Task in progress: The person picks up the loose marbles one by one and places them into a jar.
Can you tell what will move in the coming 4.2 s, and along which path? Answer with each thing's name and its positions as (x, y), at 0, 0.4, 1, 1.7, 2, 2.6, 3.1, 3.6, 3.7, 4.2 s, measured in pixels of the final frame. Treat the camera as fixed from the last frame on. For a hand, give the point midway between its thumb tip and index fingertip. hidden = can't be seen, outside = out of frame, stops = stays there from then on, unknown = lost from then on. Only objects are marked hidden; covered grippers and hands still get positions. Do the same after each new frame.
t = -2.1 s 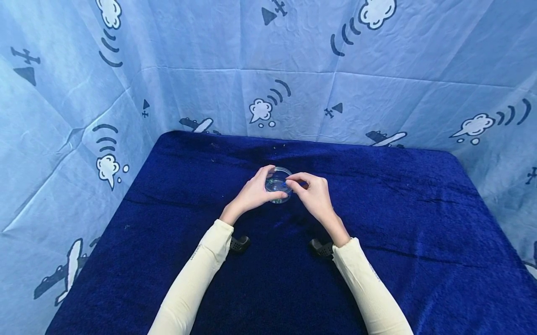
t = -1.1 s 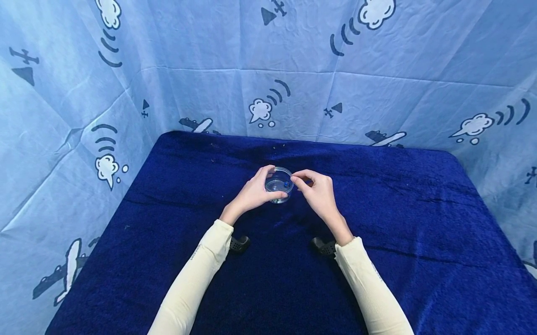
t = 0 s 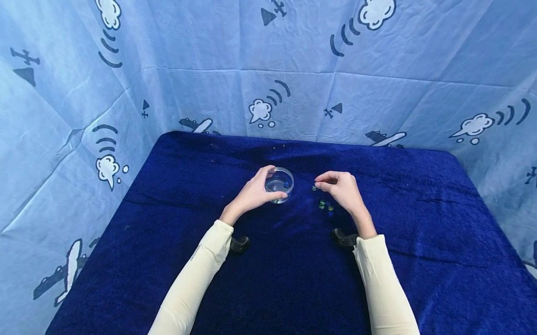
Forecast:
blue glass marble: hidden (325, 198) (326, 200) (327, 191) (318, 186) (298, 181) (290, 182) stops
right hand: (326, 183) (336, 196) (336, 202) (337, 190) (329, 185) (309, 181) (301, 180) stops

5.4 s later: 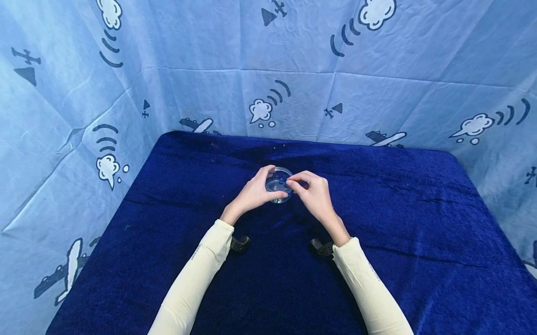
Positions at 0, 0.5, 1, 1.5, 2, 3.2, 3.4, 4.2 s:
green glass marble: (323, 202) (323, 202) (323, 202) (323, 202) (323, 202) (321, 185) (319, 182) (308, 178)
right hand: (298, 181) (309, 174) (319, 177) (330, 186) (333, 198) (333, 184) (330, 182) (319, 177)

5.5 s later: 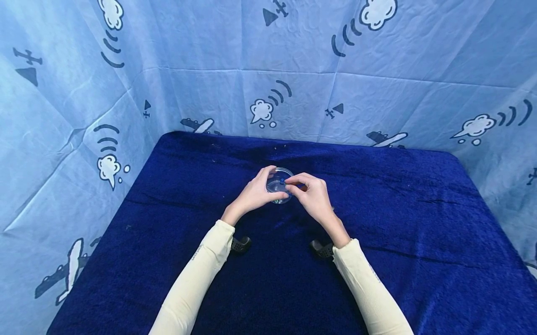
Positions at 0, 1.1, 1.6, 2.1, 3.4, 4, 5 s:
green glass marble: (315, 188) (315, 188) (315, 188) (315, 188) (315, 187) (313, 188) (301, 176)
right hand: (297, 184) (300, 179) (311, 172) (322, 170) (326, 185) (324, 189) (312, 175)

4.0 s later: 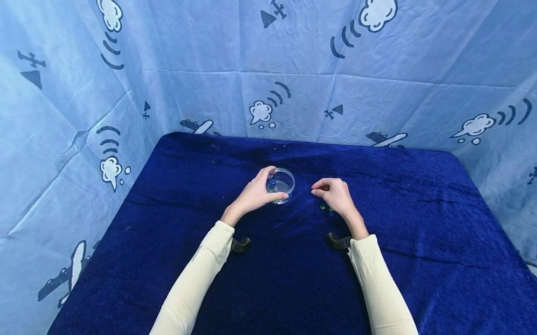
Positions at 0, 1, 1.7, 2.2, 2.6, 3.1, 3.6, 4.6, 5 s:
green glass marble: (312, 190) (300, 179) (292, 180) (288, 181) (285, 183) (284, 183) (284, 182) hidden hidden
right hand: (323, 190) (311, 178) (303, 178) (299, 180) (297, 182) (296, 182) (296, 181) (296, 179) (302, 175)

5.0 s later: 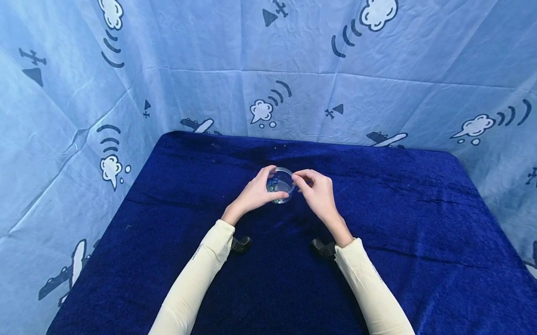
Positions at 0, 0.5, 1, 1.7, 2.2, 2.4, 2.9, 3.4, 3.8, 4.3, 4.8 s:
green glass marble: hidden hidden (322, 206) (322, 206) (320, 206) (320, 204) (320, 191) (313, 183) (304, 182) (294, 183) (289, 185)
right hand: (303, 176) (312, 177) (323, 189) (331, 202) (331, 207) (331, 204) (330, 190) (324, 183) (314, 182) (305, 183) (300, 184)

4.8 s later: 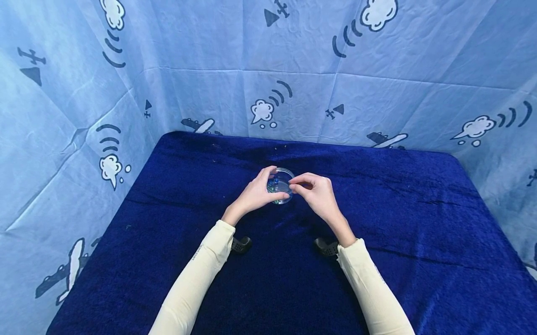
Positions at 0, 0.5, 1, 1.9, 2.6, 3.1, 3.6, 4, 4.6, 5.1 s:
green glass marble: (289, 185) (288, 184) (287, 183) (275, 185) stops
right hand: (301, 184) (299, 184) (299, 182) (299, 182) (299, 181) (313, 175) (330, 182) (340, 199) (342, 208) (340, 202)

